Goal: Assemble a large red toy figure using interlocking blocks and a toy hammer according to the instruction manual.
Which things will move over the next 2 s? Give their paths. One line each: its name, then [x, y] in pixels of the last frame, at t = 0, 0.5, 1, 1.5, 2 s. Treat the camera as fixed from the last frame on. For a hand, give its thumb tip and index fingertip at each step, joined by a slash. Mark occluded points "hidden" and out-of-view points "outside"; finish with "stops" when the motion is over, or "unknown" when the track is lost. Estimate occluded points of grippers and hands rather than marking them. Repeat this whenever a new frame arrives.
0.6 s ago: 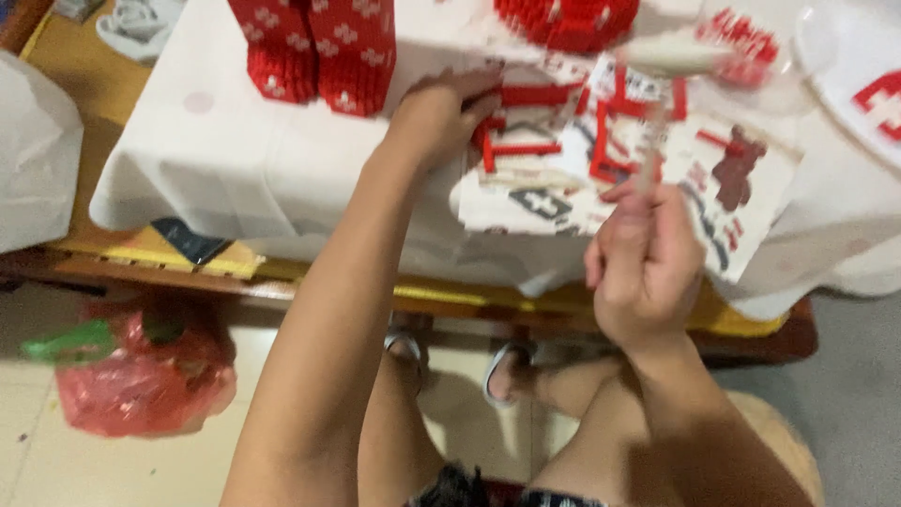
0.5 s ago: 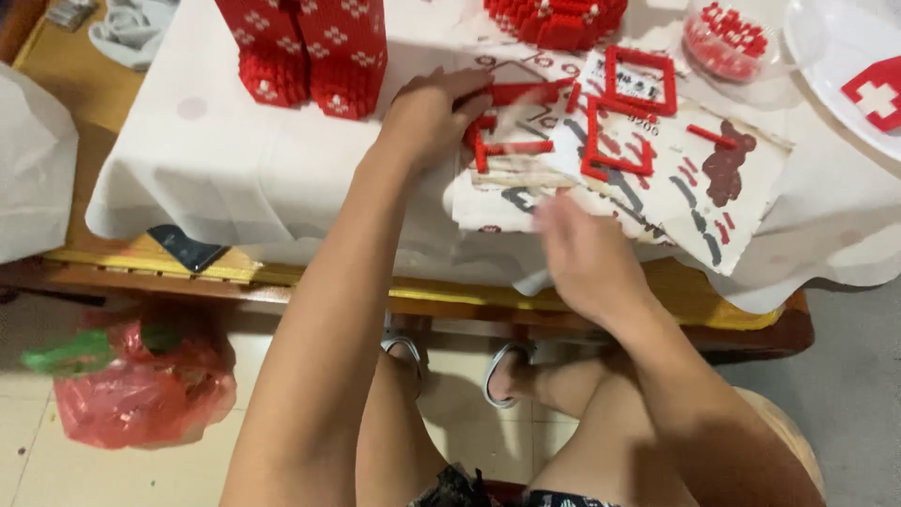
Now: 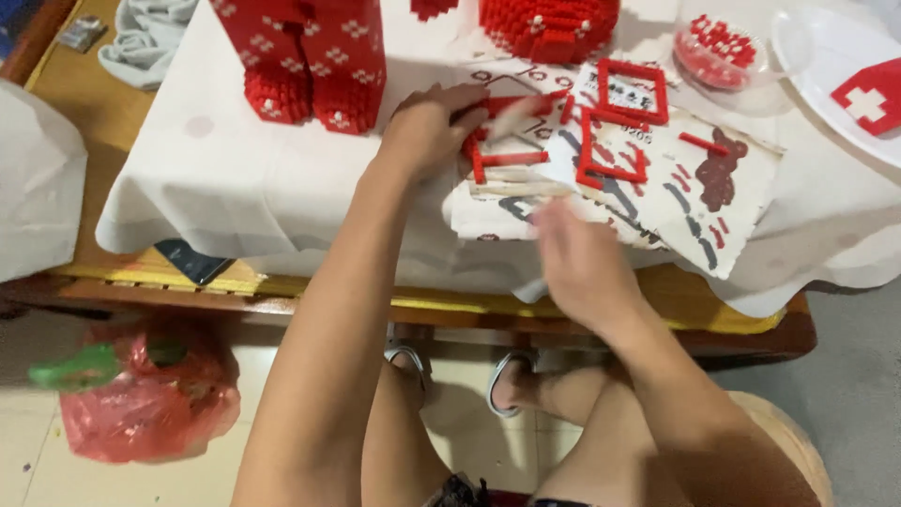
white toy hammer: [532, 158] [742, 106] [879, 309] [601, 124] [452, 152]
red U-shaped block assembly: [500, 131] [501, 129] [499, 140] [487, 194] [494, 433]
left hand: [477, 112]/[488, 92] [480, 113]/[490, 92] [483, 176]/[480, 159] [459, 259]/[466, 234] [423, 483]/[421, 498]
right hand: [545, 214]/[536, 247] [699, 190]/[670, 199] [836, 357]/[805, 341] [611, 147]/[600, 159] [565, 316]/[442, 312]

